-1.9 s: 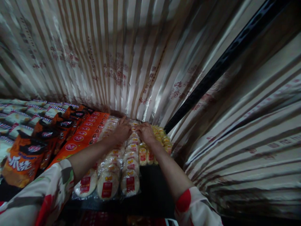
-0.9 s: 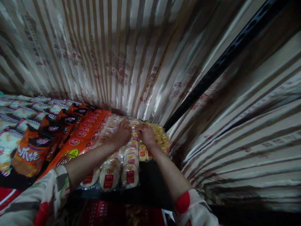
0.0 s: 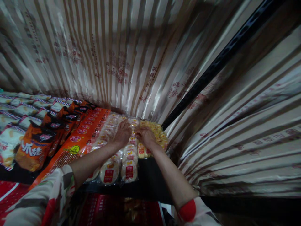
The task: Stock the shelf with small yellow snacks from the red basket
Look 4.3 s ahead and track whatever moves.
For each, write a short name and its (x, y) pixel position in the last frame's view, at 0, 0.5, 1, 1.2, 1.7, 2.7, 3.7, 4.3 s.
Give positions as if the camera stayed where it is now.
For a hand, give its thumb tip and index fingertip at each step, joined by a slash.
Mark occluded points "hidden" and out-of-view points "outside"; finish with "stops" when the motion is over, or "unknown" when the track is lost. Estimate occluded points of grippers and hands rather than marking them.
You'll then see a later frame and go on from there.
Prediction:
left hand: (131, 132)/(131, 133) (128, 138)/(129, 136) (130, 138)/(129, 139) (128, 143)/(129, 141) (129, 139)/(129, 141) (125, 147)/(126, 147) (126, 150)/(125, 149) (128, 158)/(125, 157)
right hand: (137, 135)/(135, 135) (137, 134)/(137, 135) (137, 134)/(137, 134) (137, 134)/(137, 135) (137, 134)/(136, 132) (135, 140)/(132, 141) (135, 145)/(133, 145) (136, 145)/(133, 144)

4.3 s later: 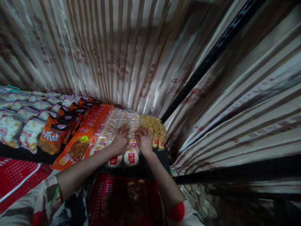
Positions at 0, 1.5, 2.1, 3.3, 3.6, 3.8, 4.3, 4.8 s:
round white rice cracker packet: (131, 158) (132, 156) (133, 150) (131, 149) (130, 152) (130, 152) (130, 160) (129, 157)
left hand: (130, 146)/(128, 145) (126, 136)/(126, 138) (127, 133)/(129, 135) (126, 163)/(131, 153) (109, 181)/(112, 166) (109, 179)/(112, 165) (126, 180)/(131, 167) (126, 174)/(131, 164)
right hand: (137, 136)/(135, 135) (137, 150)/(139, 147) (139, 146)/(139, 145) (137, 150)/(139, 147) (125, 161)/(126, 156) (120, 162)/(123, 154) (137, 166)/(137, 161) (135, 160)/(136, 155)

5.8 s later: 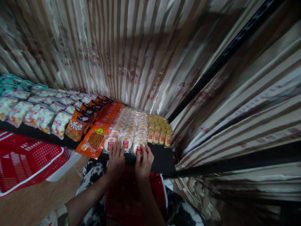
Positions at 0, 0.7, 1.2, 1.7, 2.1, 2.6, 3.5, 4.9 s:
left hand: (122, 156)/(125, 145) (115, 152)/(115, 141) (113, 147)/(117, 138) (116, 145)/(114, 135) (115, 143)/(112, 133) (116, 143)/(113, 132) (128, 156)/(130, 146) (134, 142)/(132, 132)
right hand: (140, 153)/(142, 146) (131, 150)/(133, 141) (126, 149)/(126, 141) (124, 146)/(124, 138) (116, 139)/(116, 131) (119, 139)/(119, 132) (138, 152)/(144, 145) (140, 147)/(146, 141)

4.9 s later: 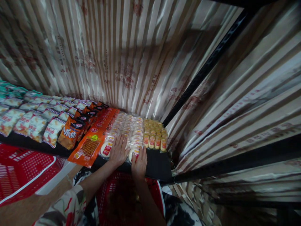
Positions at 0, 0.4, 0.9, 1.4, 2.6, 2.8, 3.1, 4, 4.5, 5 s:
left hand: (129, 148)/(127, 138) (130, 143)/(129, 133) (127, 126)/(126, 120) (127, 127)/(126, 121) (126, 128)/(125, 121) (126, 128)/(125, 122) (126, 128)/(124, 121) (113, 135)/(109, 129) (114, 136)/(109, 129) (112, 148)/(107, 139)
right hand: (134, 153)/(141, 146) (136, 143)/(139, 136) (129, 125)/(130, 121) (129, 126)/(130, 121) (129, 126)/(130, 122) (128, 127)/(130, 122) (129, 126)/(130, 121) (136, 137)/(138, 130) (139, 159)/(145, 151) (137, 159)/(144, 152)

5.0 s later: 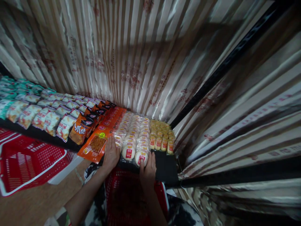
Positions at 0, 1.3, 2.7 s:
left hand: (118, 147)/(114, 138) (136, 176)/(144, 166) (137, 176)/(144, 166)
right hand: (142, 160)/(150, 153) (147, 164)/(151, 157) (150, 166)/(153, 157)

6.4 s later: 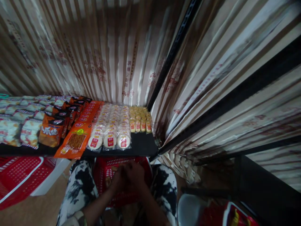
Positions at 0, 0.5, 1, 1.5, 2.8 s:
small yellow snack packet: hidden (128, 166) (131, 162) (134, 156) (138, 150)
left hand: (125, 172)/(127, 170) (126, 170)/(128, 167) (130, 164)/(131, 159) (133, 159)/(132, 156) (134, 153)/(135, 149)
right hand: (128, 164)/(127, 166) (131, 160)/(130, 159) (136, 160)/(136, 157) (137, 160)/(136, 155) (137, 155)/(139, 149)

